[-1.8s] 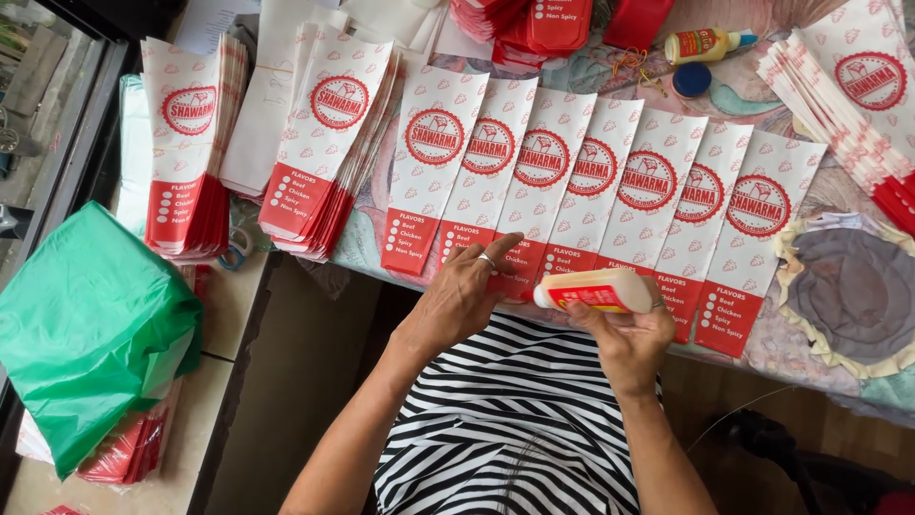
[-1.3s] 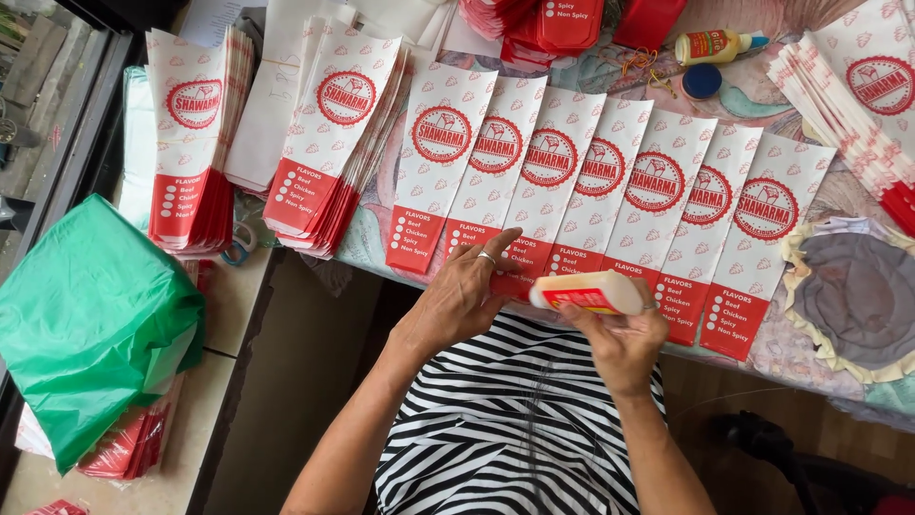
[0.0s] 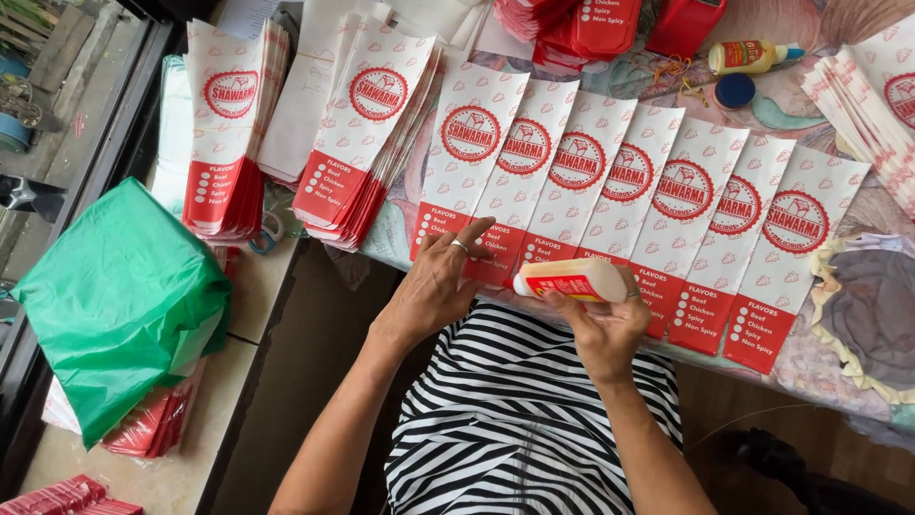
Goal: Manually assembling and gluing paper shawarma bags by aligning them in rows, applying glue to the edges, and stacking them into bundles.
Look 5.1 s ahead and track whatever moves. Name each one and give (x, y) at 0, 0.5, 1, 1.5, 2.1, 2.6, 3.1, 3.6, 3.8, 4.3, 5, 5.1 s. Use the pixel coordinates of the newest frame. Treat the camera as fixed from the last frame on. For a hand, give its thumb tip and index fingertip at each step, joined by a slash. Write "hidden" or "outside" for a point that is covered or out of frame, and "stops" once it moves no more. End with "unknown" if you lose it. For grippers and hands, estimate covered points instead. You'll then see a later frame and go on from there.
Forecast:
white glue bottle with red nozzle: (569, 282) (545, 274) (549, 278) (579, 280) (500, 251) (477, 251) (488, 254) (515, 258) (617, 262) outside outside outside
left hand: (475, 284)/(492, 218) (473, 288)/(485, 216) (476, 272)/(485, 214) (464, 260)/(487, 217) (423, 276)/(425, 206) (418, 275)/(419, 202) (414, 264)/(417, 197) (398, 255)/(417, 199) (410, 249)/(431, 203) (626, 289)/(663, 276) (767, 365)/(775, 353) (763, 366)/(761, 358)
right hand: (546, 295)/(579, 270) (521, 288)/(549, 267) (522, 290)/(553, 267) (560, 290)/(591, 269) (472, 268)/(502, 242) (452, 269)/(479, 242) (465, 271)/(493, 246) (495, 269)/(520, 244) (609, 271)/(639, 247) outside (783, 373)/(791, 362) (789, 373)/(791, 368)

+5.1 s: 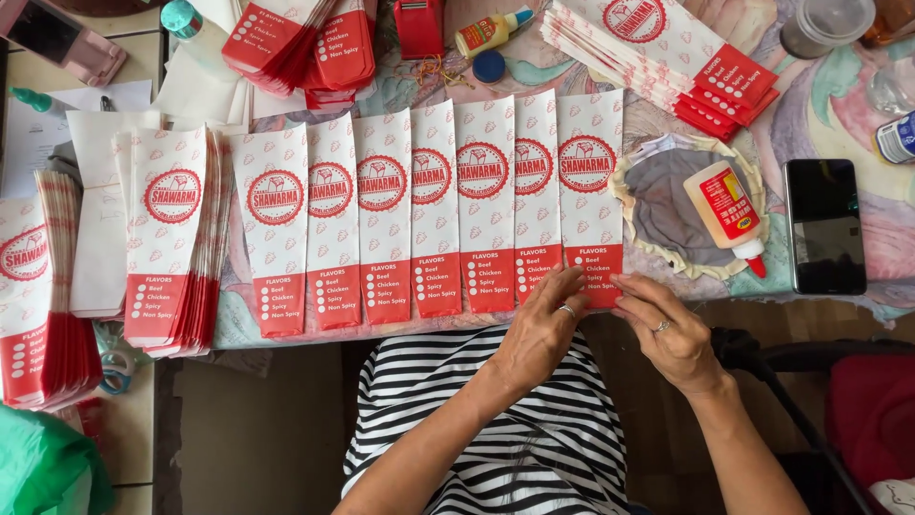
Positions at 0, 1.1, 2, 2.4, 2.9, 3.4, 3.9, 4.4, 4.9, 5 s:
left hand: (589, 306)/(586, 299) (579, 296)/(579, 283) (585, 294)/(580, 277) (602, 298)/(582, 278) (577, 298)/(579, 281) (525, 314)/(527, 299) (521, 320)/(525, 312) stops
right hand: (612, 302)/(609, 299) (602, 283)/(626, 285) (603, 282)/(628, 281) (614, 282)/(627, 283) (605, 281)/(626, 280) (557, 315)/(557, 296) (559, 314)/(555, 314) (560, 312)/(556, 311) (624, 284)/(635, 278) (696, 249)/(720, 231)

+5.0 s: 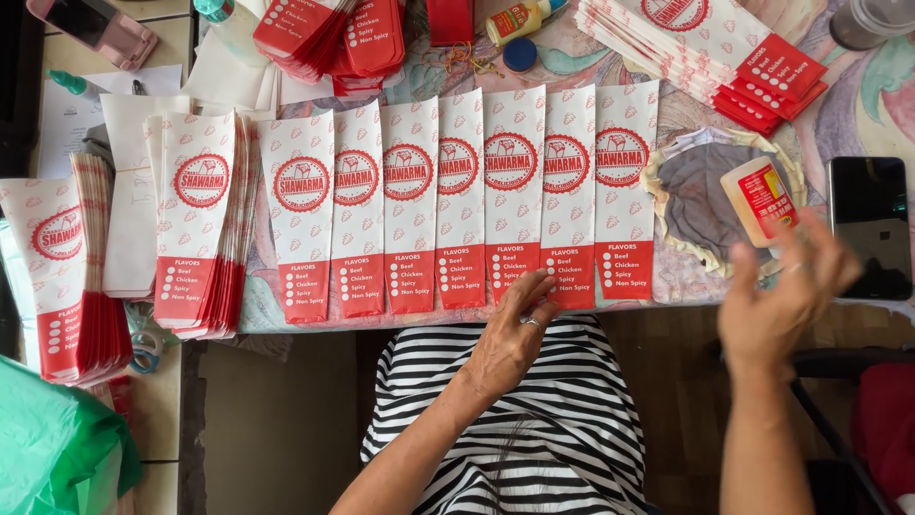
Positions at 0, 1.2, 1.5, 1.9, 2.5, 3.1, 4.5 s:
white glue bottle with red nozzle: (762, 207) (655, 301) (648, 302) (645, 301) (752, 294) (797, 205) (791, 215)
right hand: (737, 243)/(765, 225) (633, 315)/(650, 298) (629, 316)/(650, 296) (627, 316)/(646, 296) (747, 302)/(771, 277) (740, 222)/(757, 210) (593, 296)/(596, 295)

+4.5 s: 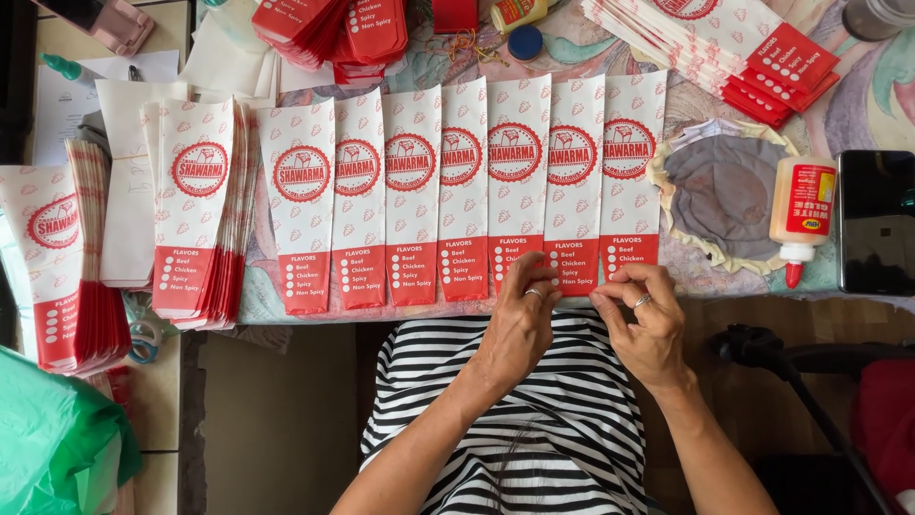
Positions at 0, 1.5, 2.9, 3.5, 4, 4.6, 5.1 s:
red and white shawarma paper bag: (573, 187) (569, 186) (568, 185) (571, 189) (569, 188) (581, 179) (607, 174)
left hand: (556, 290)/(555, 296) (554, 286)/(553, 275) (560, 287)/(557, 273) (556, 291)/(553, 275) (553, 292)/(566, 276) (541, 301)/(564, 284) (504, 303)/(507, 283)
right hand: (595, 290)/(598, 290) (597, 281)/(623, 264) (599, 279)/(630, 257) (581, 282)/(623, 255) (616, 282)/(637, 257) (600, 274)/(604, 254) (525, 306)/(518, 281)

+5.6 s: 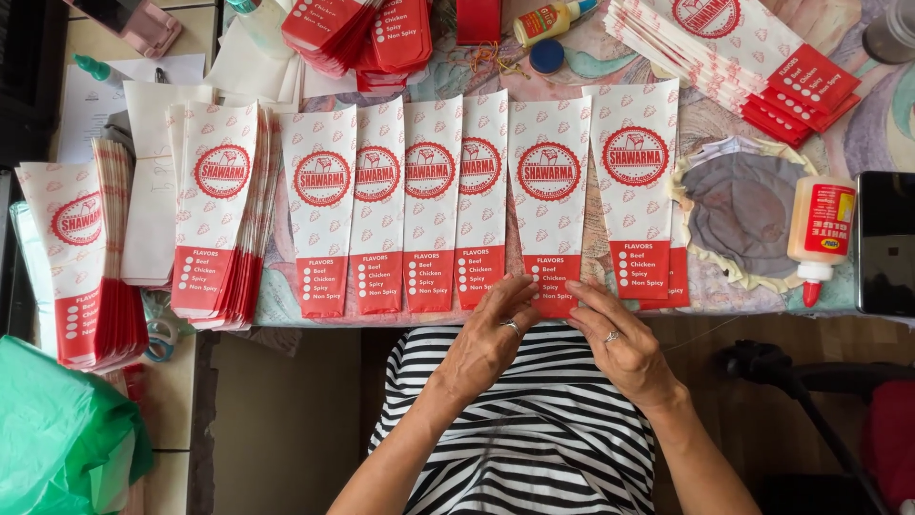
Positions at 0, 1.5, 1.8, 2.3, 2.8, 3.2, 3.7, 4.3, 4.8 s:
red and white shawarma paper bag: (550, 207) (547, 206) (546, 206) (542, 208) (579, 194) stops
red and white shawarma paper bag: (482, 200) (482, 200) (482, 200) (479, 201) (519, 203) stops
left hand: (532, 317)/(539, 312) (531, 295)/(531, 285) (529, 298)/(533, 288) (522, 296)/(511, 272) (537, 319)/(526, 282) (507, 316)/(511, 306) (505, 310)/(509, 309) (512, 299)/(497, 282) (517, 295)/(502, 281)
right hand: (568, 318)/(565, 312) (569, 294)/(570, 290) (561, 294)/(570, 288) (557, 303)/(552, 280) (552, 312)/(545, 290) (537, 315)/(532, 305) (541, 307)/(539, 306) (529, 293)/(540, 287) (541, 296)/(537, 288)

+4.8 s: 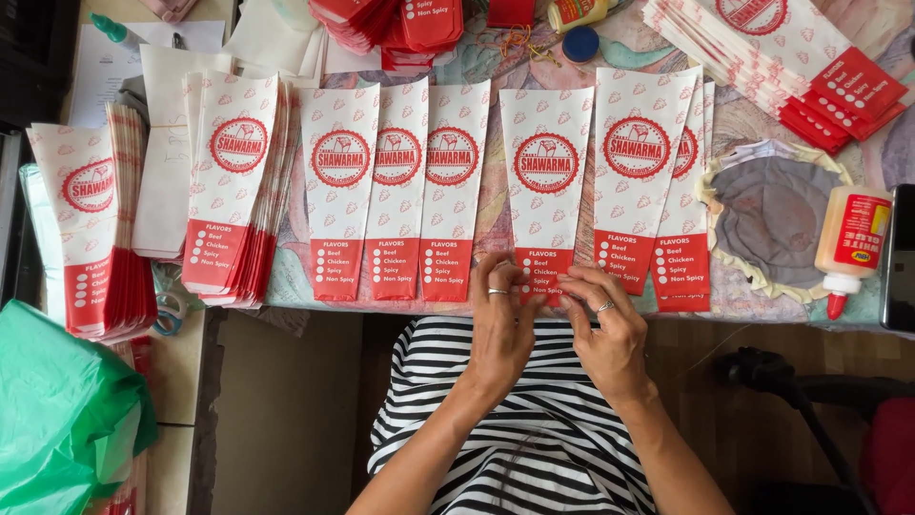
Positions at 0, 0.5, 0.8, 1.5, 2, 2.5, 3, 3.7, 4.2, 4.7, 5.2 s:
red and white shawarma paper bag: (545, 197) (545, 200) (543, 202) (562, 206) (591, 203) stops
red and white shawarma paper bag: (450, 192) (450, 192) (450, 192) (476, 197) (530, 197) (527, 200) (527, 200) (527, 198) (527, 199) (527, 201) (581, 201)
red and white shawarma paper bag: (396, 190) (396, 190) (396, 190) (396, 190) (396, 190) (396, 190) (396, 190) (396, 190) (396, 190) (396, 190) (479, 198)
left hand: (537, 292)/(522, 276) (521, 292)/(523, 277) (538, 292)/(526, 275) (525, 278)/(507, 247) (523, 317)/(520, 275) (510, 312)/(509, 307) (513, 301)/(505, 303) (503, 295)/(500, 285) (508, 293)/(500, 278) (474, 292)/(487, 282) (547, 293)/(512, 249)
right hand: (562, 294)/(559, 286) (553, 294)/(560, 283) (560, 296)/(558, 284) (573, 301)/(565, 270) (550, 317)/(542, 297) (538, 314)/(539, 305) (538, 303)/(545, 305) (547, 296)/(544, 289) (539, 298)/(544, 289) (543, 301)/(540, 288) (582, 303)/(562, 277)

